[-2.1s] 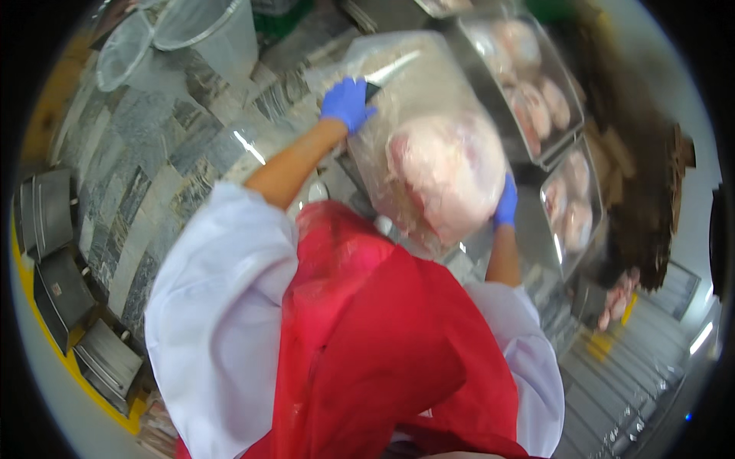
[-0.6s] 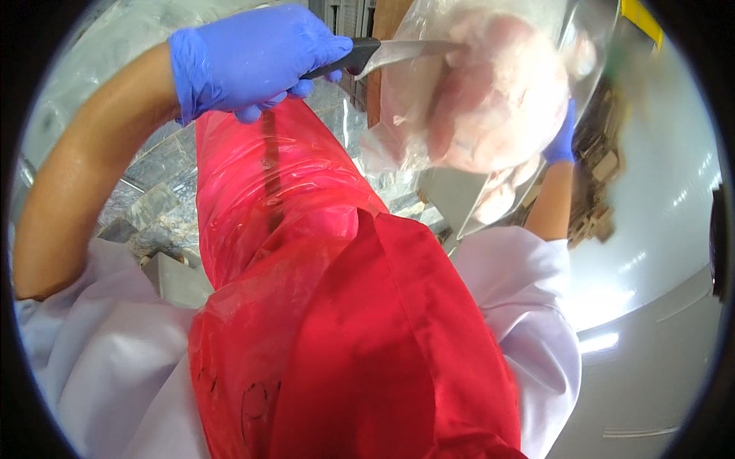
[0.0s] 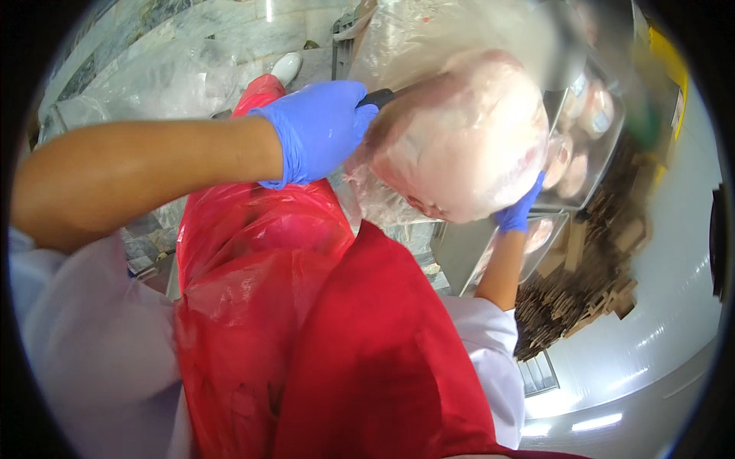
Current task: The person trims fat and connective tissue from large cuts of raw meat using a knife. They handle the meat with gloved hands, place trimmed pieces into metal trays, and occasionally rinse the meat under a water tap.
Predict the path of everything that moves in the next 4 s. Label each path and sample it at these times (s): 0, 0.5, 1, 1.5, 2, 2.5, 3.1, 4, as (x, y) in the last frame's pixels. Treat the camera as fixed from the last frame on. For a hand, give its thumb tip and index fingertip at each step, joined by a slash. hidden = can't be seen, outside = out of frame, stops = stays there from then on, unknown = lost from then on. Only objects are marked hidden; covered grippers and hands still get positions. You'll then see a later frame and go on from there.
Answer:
large cut of raw pork: (459, 135) (478, 112) (465, 109) (453, 81) (412, 118) (403, 163) (415, 93) (415, 93)
black-handled knife: (390, 94) (465, 5) outside (402, 44) (360, 85) (349, 102) outside hidden
left hand: (369, 118)/(348, 119) (420, 14)/(403, 8) outside (352, 59)/(372, 42) (314, 100)/(336, 84) (300, 109)/(315, 115) outside (424, 26)/(443, 20)
right hand: (538, 164)/(520, 147) (553, 140)/(534, 129) (549, 119)/(529, 115) (529, 139)/(509, 136) (518, 163)/(495, 159) (518, 174)/(496, 168) (461, 107)/(461, 94) (538, 142)/(526, 144)

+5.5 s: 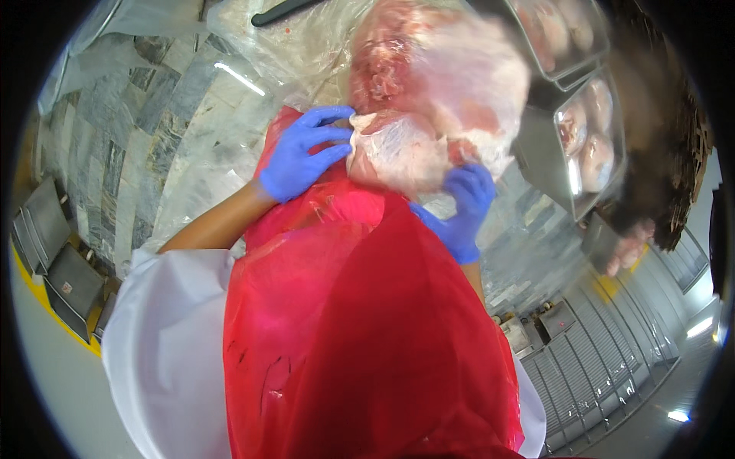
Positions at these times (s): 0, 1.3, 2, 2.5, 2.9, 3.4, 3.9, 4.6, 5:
large cut of raw pork: (434, 94) (371, 5) stops
plastic-covered cutting board: (322, 52) (328, 69) (297, 106) (289, 118) (289, 124) (336, 65) (357, 50) (359, 41) (337, 23)
stack of grey plastic crates: hidden hidden (400, 62) (404, 66) (382, 63) hidden hidden (255, 125) (255, 125)
left hand: (348, 154)/(356, 136) (449, 54)/(428, 44) (399, 80)/(386, 73) (384, 80)/(377, 76) (283, 213)/(258, 225) (343, 140)/(296, 151) (351, 124)/(304, 131) (236, 236)/(232, 226) (168, 140)/(173, 128)
right hand: (414, 204)/(447, 183) (452, 72)/(439, 66) (418, 88)/(417, 87) (392, 148)/(401, 93) (395, 139)/(403, 87) (448, 86)/(451, 62) (460, 77)/(467, 67) (440, 70)/(461, 67) (438, 21)/(458, 22)

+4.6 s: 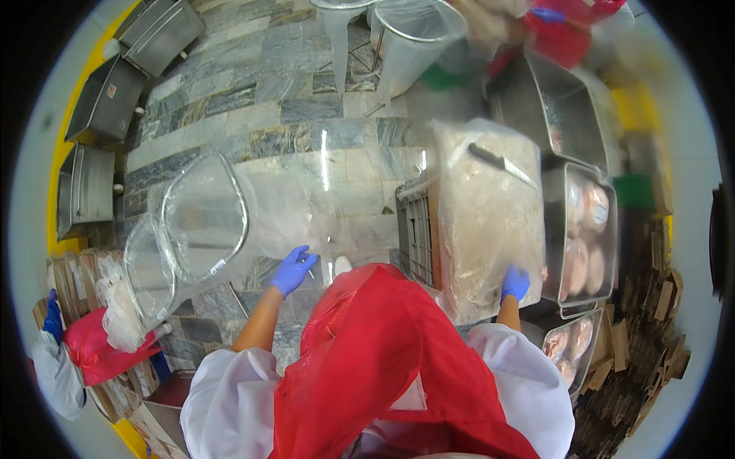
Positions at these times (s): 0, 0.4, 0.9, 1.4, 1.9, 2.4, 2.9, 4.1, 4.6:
large cut of raw pork: (478, 197) (478, 197) (478, 197) (478, 197) (478, 197) (478, 197) (478, 197) (458, 200) (452, 199)
plastic-covered cutting board: (488, 218) (493, 200) (493, 200) (493, 200) (498, 216) (489, 255) (494, 292) (501, 316) (501, 316)
stack of grey plastic crates: (417, 232) (417, 232) hidden hidden hidden hidden (500, 224) (548, 215) (548, 215)
left hand: (316, 256)/(310, 247) (370, 152)/(371, 149) (371, 86)/(368, 89) (442, 61)/(445, 68) (514, 166)/(524, 156) (511, 206)/(520, 192) (506, 247)/(510, 243) (482, 182)/(470, 184) (474, 183)/(462, 191)
right hand: (510, 265)/(520, 271) (532, 236)/(540, 242) (536, 172)/(544, 173) (510, 145)/(518, 149) (436, 219)/(416, 230) (424, 259)/(415, 271) (455, 320)/(447, 337) (459, 231)/(452, 229) (445, 229)/(442, 222)

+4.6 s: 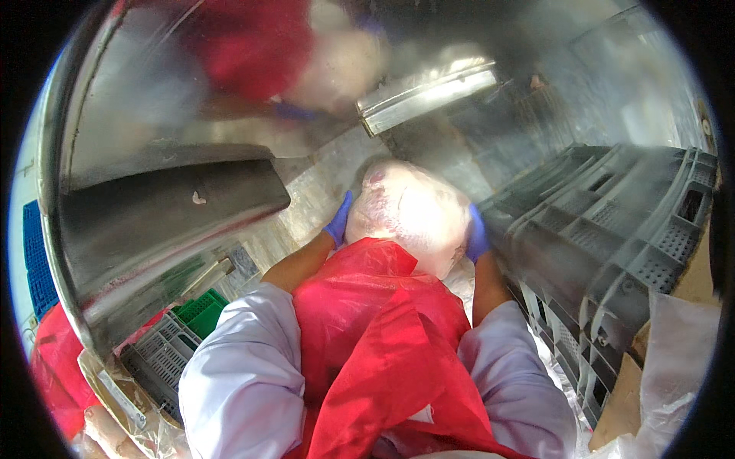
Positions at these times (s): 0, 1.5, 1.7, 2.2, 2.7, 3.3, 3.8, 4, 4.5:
large cut of raw pork: (408, 216) outside outside (82, 256) (160, 198) (190, 173) (148, 176) (92, 231) hidden
left hand: (353, 192)/(380, 204) outside (105, 457)/(101, 429) (61, 280)/(76, 257) (114, 200)/(142, 188) (142, 181)/(168, 174) (109, 189)/(136, 180) (70, 242)/(82, 228) unknown

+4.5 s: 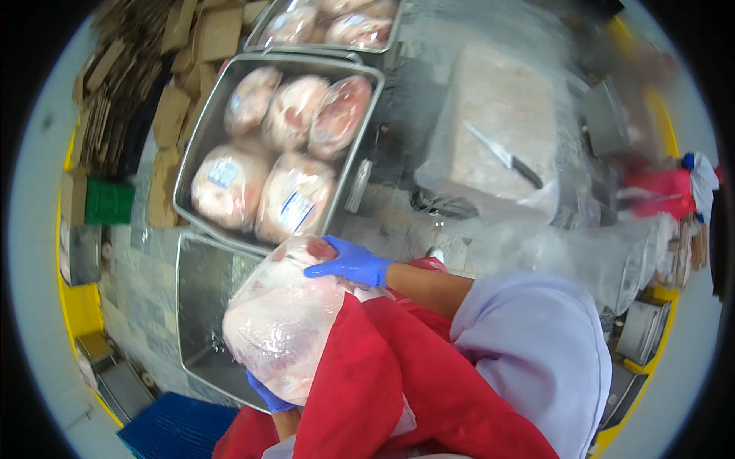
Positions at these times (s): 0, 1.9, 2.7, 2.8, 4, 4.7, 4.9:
large cut of raw pork: (287, 316) (559, 127) (523, 112) (524, 112) (518, 123) stops
left hand: (248, 359)/(257, 339) (545, 126)/(525, 116) (501, 85)/(466, 99) (507, 94)/(470, 95) (473, 134)/(467, 140) (477, 168)/(470, 168) (491, 164)/(485, 163)
right hand: (311, 276)/(319, 250) (569, 107)/(554, 110) (537, 86)/(512, 81) (537, 89)/(513, 84) (512, 69)/(495, 68) (542, 80)/(534, 86) (539, 79)/(529, 85)

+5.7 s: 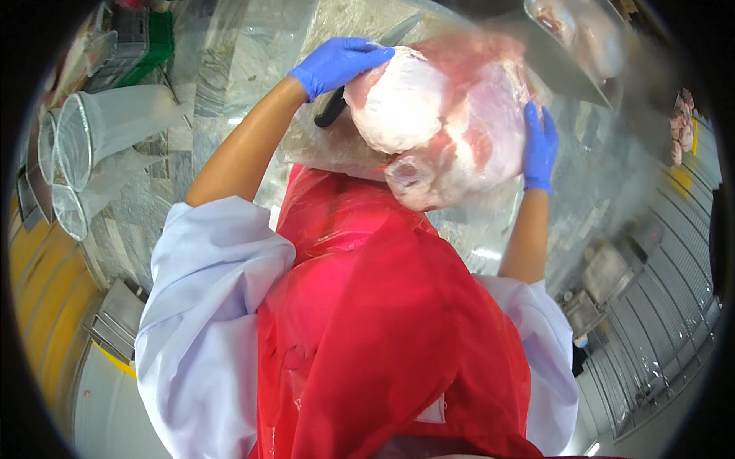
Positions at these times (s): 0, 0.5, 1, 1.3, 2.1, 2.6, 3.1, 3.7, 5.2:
large cut of raw pork: (446, 115) (442, 116) (451, 127) (435, 115) (422, 92) (418, 87) (437, 98) (450, 128) (483, 106)
black-handled knife: (350, 83) (350, 83) (350, 83) (350, 83) (350, 83) (350, 83) (346, 91) (356, 230) (385, 225)
left hand: (384, 52)/(381, 54) (360, 84)/(358, 95) (395, 187)/(392, 184) (354, 80)/(356, 78) (386, 153)/(376, 101) (353, 127)/(341, 98) (340, 121)/(326, 112) (344, 263)/(336, 250) (376, 250)/(365, 237)
right hand: (527, 109)/(538, 108) (533, 85)/(543, 79) (535, 84)/(542, 79) (534, 88)/(541, 85) (445, 82)/(454, 46) (388, 164)/(387, 124) (428, 179)/(423, 160) (468, 128)/(472, 92) (489, 32)/(490, 13)

